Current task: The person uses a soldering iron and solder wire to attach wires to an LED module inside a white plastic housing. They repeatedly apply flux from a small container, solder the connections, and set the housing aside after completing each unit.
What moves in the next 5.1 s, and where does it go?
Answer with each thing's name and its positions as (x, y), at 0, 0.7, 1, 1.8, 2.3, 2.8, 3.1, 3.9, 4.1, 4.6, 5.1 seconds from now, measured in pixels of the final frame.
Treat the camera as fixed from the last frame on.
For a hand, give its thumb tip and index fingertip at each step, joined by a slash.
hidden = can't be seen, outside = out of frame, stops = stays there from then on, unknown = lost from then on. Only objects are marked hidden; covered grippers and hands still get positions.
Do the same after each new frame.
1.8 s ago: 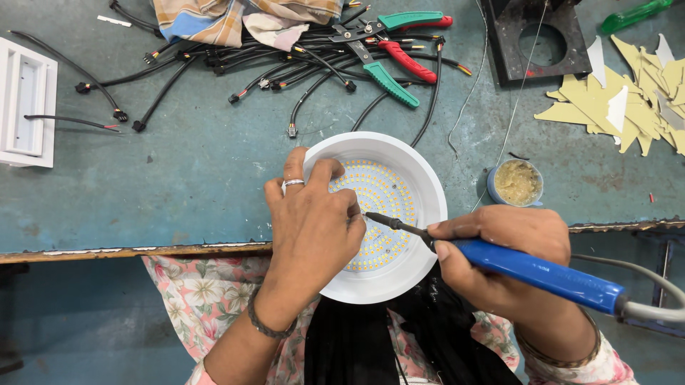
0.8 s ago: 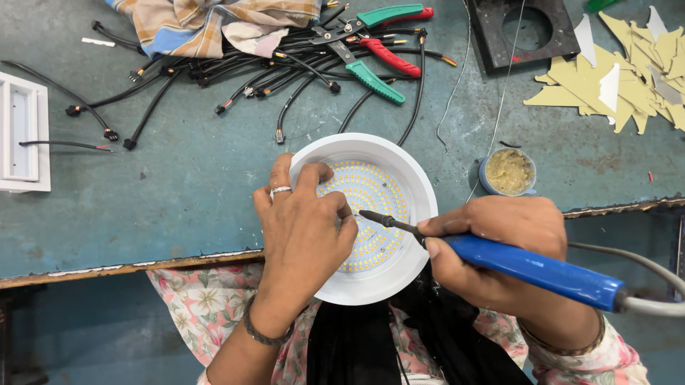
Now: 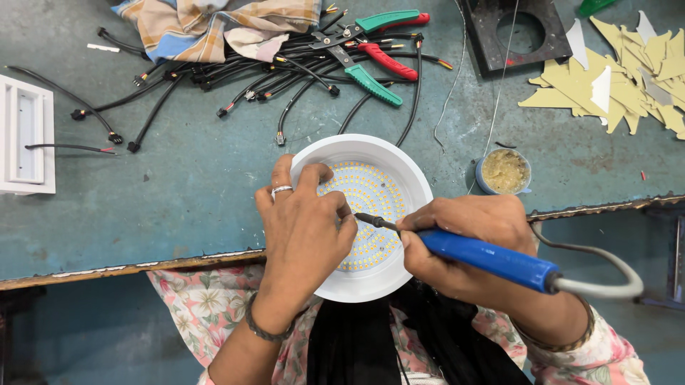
blue-handled soldering iron: (462, 248) (608, 178) (582, 184) (566, 160) (571, 152) (582, 149) (618, 185) (491, 228) (490, 231) (509, 228) (436, 207)
round white LED housing: (355, 217) (350, 219) (341, 221) (343, 218) (344, 218) (347, 214) (356, 213) stops
left hand: (344, 216)/(340, 212) (343, 219)/(334, 212) (338, 219)/(332, 210) (337, 214)/(331, 208) (339, 214)/(333, 207) (343, 211)/(337, 202) (346, 209)/(336, 203) (346, 211)/(338, 204) (347, 211)/(337, 204) (346, 213)/(335, 206) (341, 213)/(337, 189)
right hand: (407, 234)/(411, 224) (591, 165)/(590, 158) (539, 164)/(539, 158) (527, 143)/(526, 138) (534, 136)/(535, 134) (548, 132)/(549, 129) (632, 178)/(630, 173) (442, 221)/(449, 211) (439, 222)/(446, 214) (466, 222)/(473, 207) (428, 240)/(433, 201)

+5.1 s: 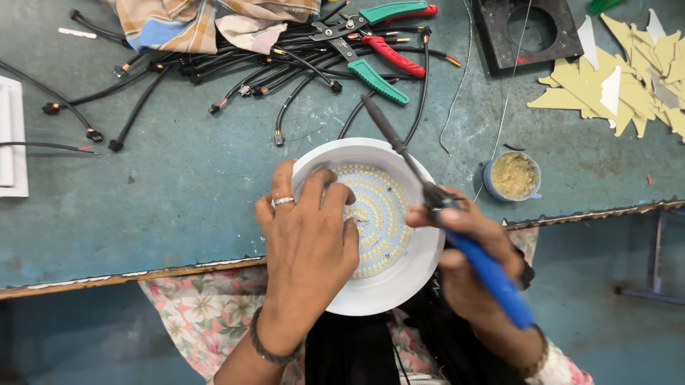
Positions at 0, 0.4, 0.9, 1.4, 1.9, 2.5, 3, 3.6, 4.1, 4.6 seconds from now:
blue-handled soldering iron: (455, 225) (438, 227) (432, 228) (427, 226) (425, 225) (427, 224) (446, 218) (374, 198) (543, 206) (580, 181)
round white LED housing: (361, 226) (364, 239) (359, 240) (356, 238) (358, 237) (357, 237) (354, 234) (346, 233) (347, 232) (342, 235)
left hand: (347, 224)/(344, 199) (339, 251)/(339, 225) (328, 243)/(334, 234) (333, 250)/(340, 244) (354, 251)/(354, 243) (349, 239)/(350, 234) (349, 242)/(350, 234) (340, 227)/(340, 216) (329, 230)/(333, 222) (346, 236)/(339, 226)
right hand: (446, 261)/(450, 218) (416, 251)/(425, 212) (407, 249)/(416, 216) (402, 246)/(412, 215) (402, 248)/(412, 216) (404, 248)/(413, 217) (417, 243)/(432, 220) (362, 240)/(356, 207) (446, 222)/(515, 202) (481, 215)/(559, 185)

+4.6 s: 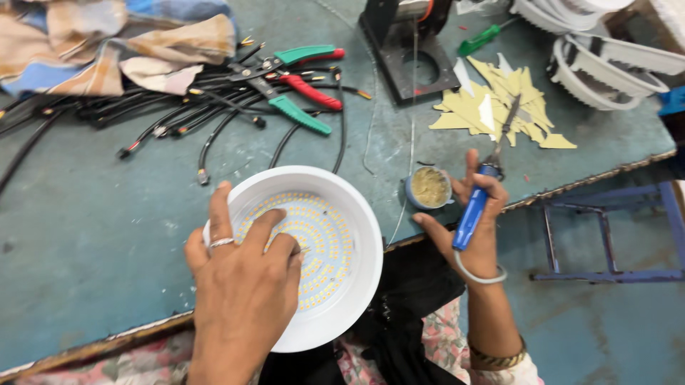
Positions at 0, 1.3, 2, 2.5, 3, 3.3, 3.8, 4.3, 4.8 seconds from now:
blue-handled soldering iron: (487, 178) (378, 188) (386, 190) (523, 171) (563, 174) (564, 179) (523, 239) (492, 200) (488, 191)
round white LED housing: (293, 258) (303, 240) (306, 239) (316, 243) (315, 247) (315, 247) (302, 257) stops
small blue flux cup: (428, 188) (332, 234) (333, 236) (444, 197) (499, 164) (491, 163) stops
left hand: (298, 257)/(289, 249) (292, 244)/(291, 237) (289, 245)/(290, 237) (305, 246)/(299, 239) (309, 249)/(304, 244) (306, 251)/(303, 245) (300, 255)/(293, 247) (299, 251)/(294, 239) (298, 251)/(294, 236)
right hand: (418, 220)/(473, 182) (338, 264)/(361, 215) (348, 264)/(371, 215) (438, 225)/(509, 197) (486, 182)/(560, 167) (499, 190)/(553, 175) (521, 225)/(515, 219) (475, 187)/(474, 184) (469, 177)/(467, 176)

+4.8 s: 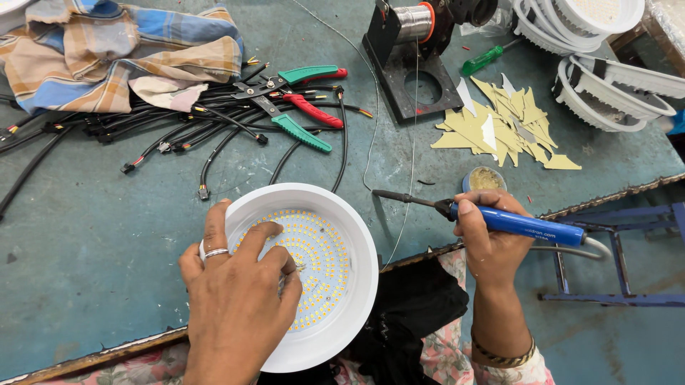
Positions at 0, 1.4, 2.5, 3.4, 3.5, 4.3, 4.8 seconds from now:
blue-handled soldering iron: (484, 216) (502, 245) (447, 250) (459, 248) (463, 248) (386, 245) (384, 242)
round white LED housing: (290, 276) (307, 263) (309, 262) (307, 266) stops
left hand: (288, 273)/(285, 258) (291, 259)/(292, 253) (291, 259)/(289, 254) (292, 267)/(288, 252) (293, 267)/(290, 253) (280, 289)/(285, 263) (266, 291)/(287, 277)
right hand: (465, 201)/(463, 200) (517, 237)/(516, 237) (402, 249)/(406, 246) (430, 240)/(432, 243) (442, 238)/(443, 239) (375, 265)/(379, 228) (374, 262)/(377, 229)

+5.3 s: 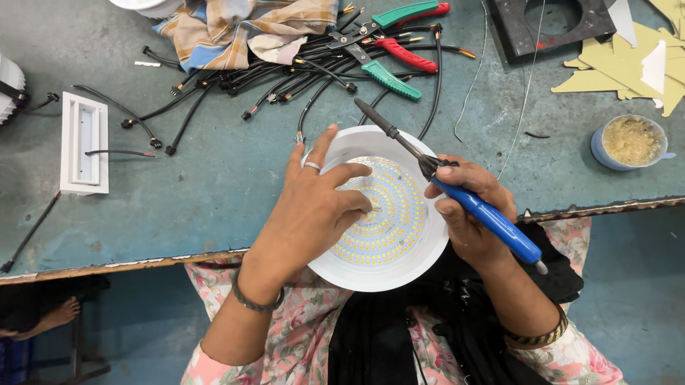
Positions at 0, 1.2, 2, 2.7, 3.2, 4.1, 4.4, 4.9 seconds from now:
blue-handled soldering iron: (449, 186) (447, 141) (447, 141) (460, 153) (371, 167) (677, 135) outside (435, 148)
round white LED housing: (374, 207) (370, 203) (373, 203) (367, 203) (359, 203) (341, 211) (352, 211) (362, 200)
small blue flux cup: (629, 142) (629, 142) (629, 142) (629, 142) (629, 142) (629, 142) (586, 161) (382, 198)
left hand: (361, 217)/(362, 213) (375, 208)/(378, 211) (359, 218)/(368, 209) (362, 206)/(359, 200) (350, 204)/(360, 193) (348, 216)/(348, 208) (355, 215)/(352, 207) (350, 204)/(348, 204)
right hand: (438, 205)/(446, 172) (438, 163)/(443, 131) (439, 166)/(445, 133) (432, 178)/(445, 159) (369, 207)/(353, 177) (552, 165)/(661, 135) (542, 182)/(677, 143) (395, 233)/(409, 170)

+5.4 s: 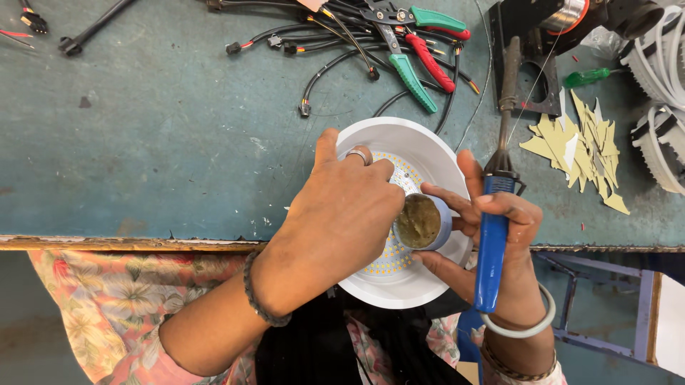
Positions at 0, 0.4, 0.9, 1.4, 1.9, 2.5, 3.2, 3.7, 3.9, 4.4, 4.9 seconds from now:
blue-handled soldering iron: (498, 187) (494, 189) (491, 188) (492, 187) (499, 186) (631, 227) (599, 253) (598, 258) (594, 256) (596, 250) (594, 226)
round white LED housing: (389, 212) (391, 212) (391, 212) (392, 212) (393, 212) (391, 215) (396, 217) (393, 217) (391, 216) (387, 215) (368, 219)
small blue flux cup: (422, 221) (419, 222) (418, 222) (420, 221) (425, 217) (542, 221) (538, 230) (536, 235) (532, 236) (530, 237) (532, 210)
left hand: (373, 210)/(375, 209) (375, 215)/(376, 211) (375, 213)/(378, 210) (374, 211)/(378, 209) (375, 209)/(377, 207) (384, 210)/(381, 212) (387, 219)/(384, 216) (384, 220)/(382, 216) (382, 218)/(379, 213) (379, 216)/(377, 210) (372, 214)/(372, 205)
right hand: (416, 257)/(482, 205) (412, 259)/(478, 207) (411, 257)/(476, 205) (414, 255)/(478, 204) (418, 250)/(487, 202) (520, 242)/(611, 231) (520, 246)/(603, 224) (519, 251)/(601, 231) (517, 253)/(590, 239) (512, 256)/(588, 241) (520, 229)/(577, 224)

